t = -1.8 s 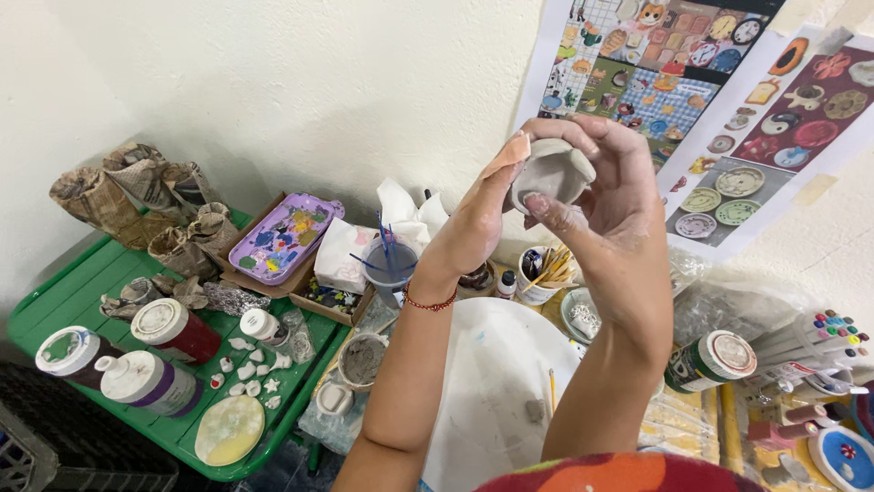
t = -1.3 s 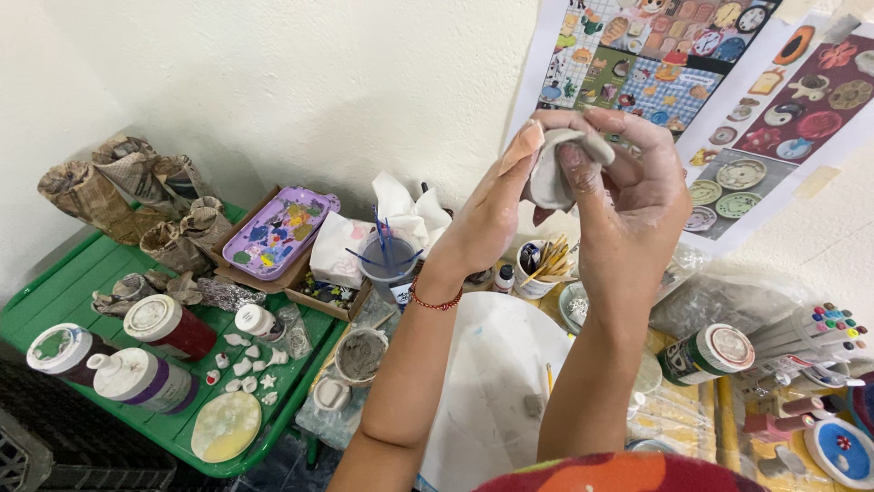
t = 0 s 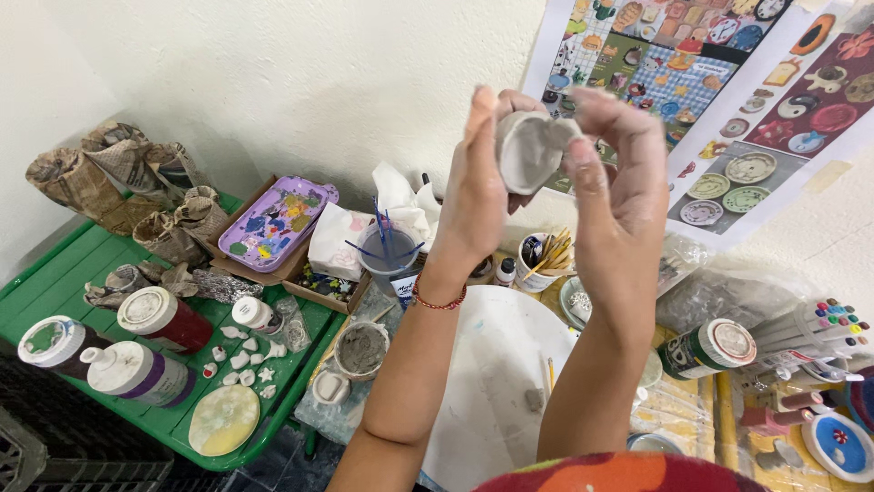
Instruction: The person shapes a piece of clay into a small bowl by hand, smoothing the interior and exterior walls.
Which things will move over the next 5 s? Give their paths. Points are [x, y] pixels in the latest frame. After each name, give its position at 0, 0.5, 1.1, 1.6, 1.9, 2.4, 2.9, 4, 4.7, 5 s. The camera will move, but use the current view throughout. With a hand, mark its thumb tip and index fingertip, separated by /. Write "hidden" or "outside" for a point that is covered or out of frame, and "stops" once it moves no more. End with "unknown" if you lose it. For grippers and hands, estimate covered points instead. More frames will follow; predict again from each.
small gray clay bowl: [533, 152] [512, 161] [510, 164] [536, 157] [547, 130] [529, 143] [524, 141] [673, 305] [678, 459] [693, 485]
left hand: [487, 104]/[539, 118] [449, 93]/[546, 128] [449, 87]/[538, 150] [475, 104]/[561, 139] [495, 112]/[541, 87] [481, 116]/[529, 104] [478, 107]/[531, 108] [651, 275]/[694, 299] [670, 421]/[698, 464] [668, 436]/[694, 469]
right hand: [582, 139]/[580, 122] [529, 188]/[541, 143] [521, 192]/[540, 157] [605, 177]/[597, 104] [623, 146]/[605, 161] [559, 175]/[527, 115] [561, 214]/[505, 145] [592, 477]/[600, 465] outside/[737, 477] outside

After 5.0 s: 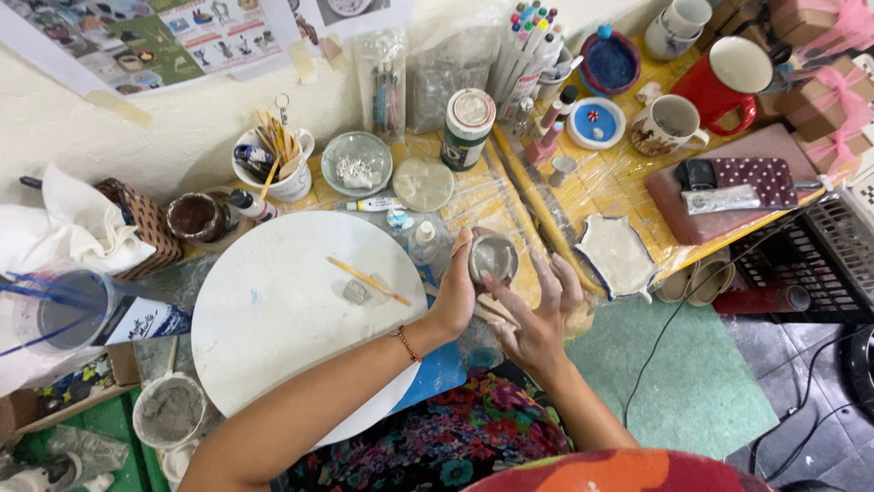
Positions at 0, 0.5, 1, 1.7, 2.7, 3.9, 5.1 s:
left hand: [460, 235]/[493, 239] [468, 234]/[503, 229] [484, 238]/[516, 238] [485, 242]/[514, 254] [482, 243]/[514, 255] [465, 238]/[498, 247] [461, 233]/[494, 245]
right hand: [491, 310]/[495, 277] [488, 312]/[504, 273] [481, 312]/[495, 275] [486, 320]/[494, 282] [479, 321]/[482, 279] [470, 336]/[476, 290] [482, 339]/[481, 292]

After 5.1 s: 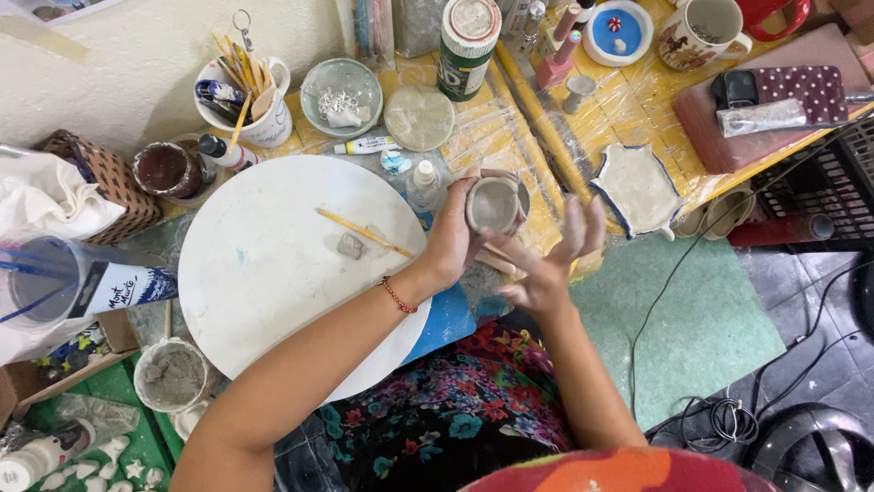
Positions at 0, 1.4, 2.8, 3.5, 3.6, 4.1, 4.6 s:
small gray clay bowl: [493, 206] [516, 208] [524, 220] [517, 213] [521, 210] [523, 220] [526, 222]
left hand: [468, 170]/[507, 183] [499, 194]/[514, 177] [537, 255]/[529, 191] [526, 235]/[510, 178] [534, 239]/[511, 179] [530, 243]/[522, 194] [527, 241]/[522, 193]
right hand: [496, 290]/[493, 236] [542, 222]/[550, 224] [524, 287]/[544, 224] [517, 271]/[536, 214] [510, 275]/[527, 218] [545, 220]/[541, 225] [551, 214]/[542, 225]

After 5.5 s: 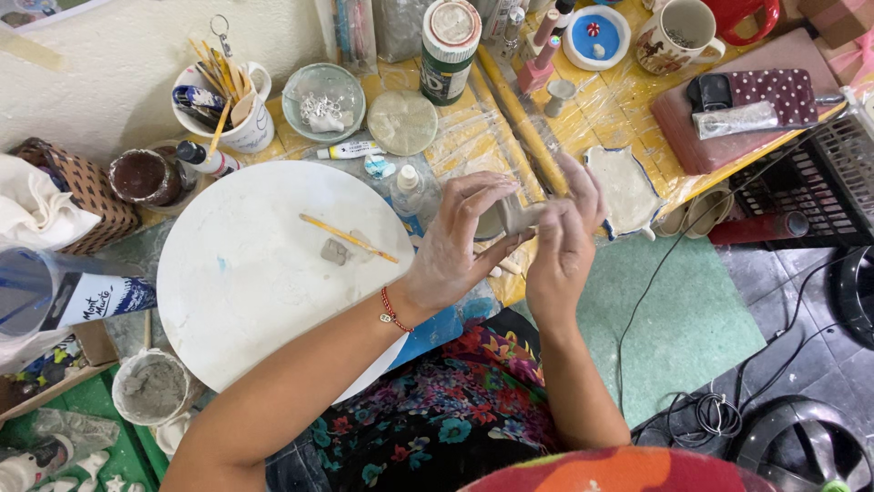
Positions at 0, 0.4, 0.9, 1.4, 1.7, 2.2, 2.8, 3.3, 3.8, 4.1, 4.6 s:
small gray clay bowl: [513, 213] [516, 211] [515, 205] [523, 214] [525, 215] [515, 218] [504, 194] [500, 193] [493, 183] [481, 180] [479, 184]
left hand: [519, 241]/[510, 184] [522, 239]/[505, 179] [528, 239]/[502, 169] [533, 252]/[511, 177] [530, 252]/[510, 174] [503, 214]/[515, 186] [485, 184]/[501, 170] [479, 183]/[496, 169] [462, 179]/[479, 165] [452, 172]/[469, 157] [445, 170]/[476, 160]
right hand: [537, 210]/[530, 217] [532, 210]/[534, 214] [553, 207]/[541, 212] [542, 216]/[539, 205] [545, 233]/[541, 204] [494, 223]/[516, 197] [536, 234]/[535, 216] [478, 246]/[493, 201] [472, 240]/[495, 200] [465, 237]/[491, 194] [486, 239]/[508, 189]

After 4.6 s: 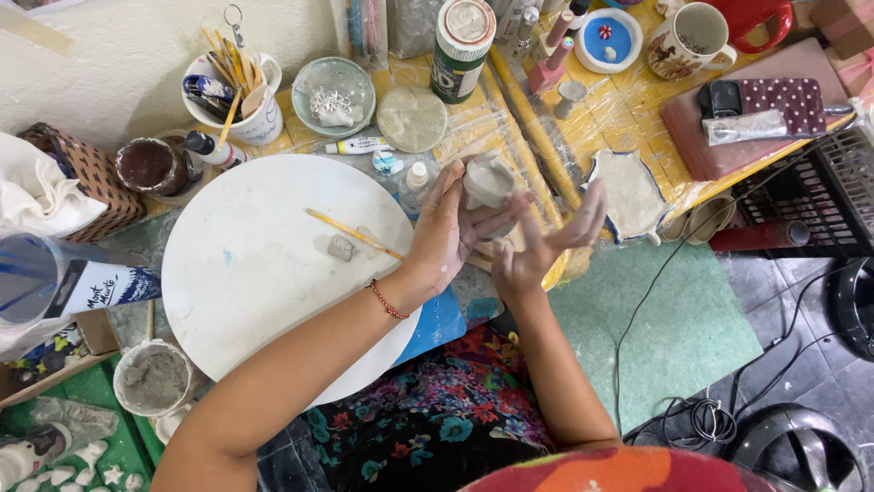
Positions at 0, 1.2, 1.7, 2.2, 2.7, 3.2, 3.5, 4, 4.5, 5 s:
small gray clay bowl: [489, 182] [503, 227] [497, 222] [495, 236] [480, 235] [485, 231] [486, 229] [485, 238] [476, 232] [474, 230]
left hand: [455, 166]/[486, 158] [482, 186]/[521, 187] [475, 179]/[524, 197] [473, 184]/[518, 215] [452, 175]/[500, 227] [460, 189]/[506, 222] [462, 189]/[507, 216] [461, 193]/[504, 231] [454, 189]/[495, 218] [450, 185]/[492, 218]
right hand: [495, 238]/[518, 188] [472, 251]/[513, 193] [499, 252]/[531, 225] [507, 222]/[522, 199] [500, 227]/[515, 223] [484, 240]/[553, 191] [477, 242]/[542, 192] [520, 244]/[574, 207] [473, 295]/[485, 254] [468, 290]/[483, 251]

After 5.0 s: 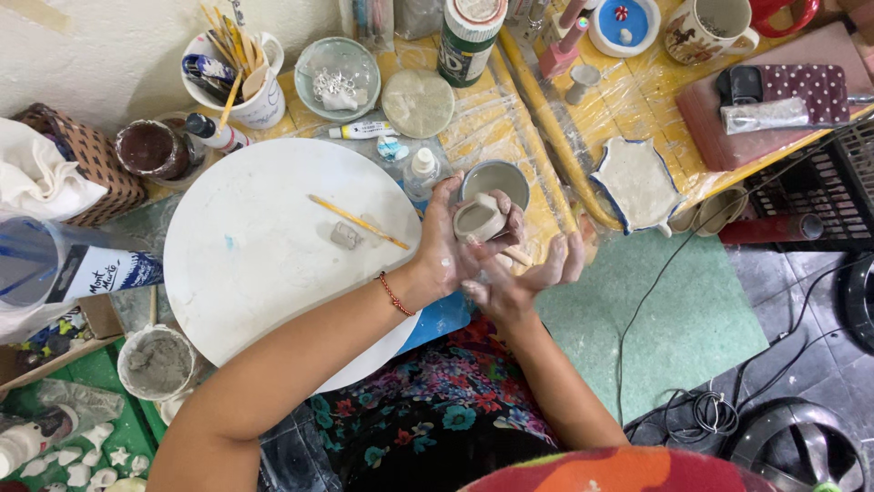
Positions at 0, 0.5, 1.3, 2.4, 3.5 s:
small gray clay bowl: [479, 219] [478, 220] [489, 205] [509, 192] [510, 189]
left hand: [455, 171]/[498, 206] [454, 169]/[498, 208] [456, 171]/[510, 190] [480, 179]/[530, 187] [475, 177]/[526, 186]
right hand: [472, 280]/[488, 240] [477, 285]/[491, 235] [490, 260]/[509, 212] [519, 201]/[533, 193] [542, 195]/[543, 187]

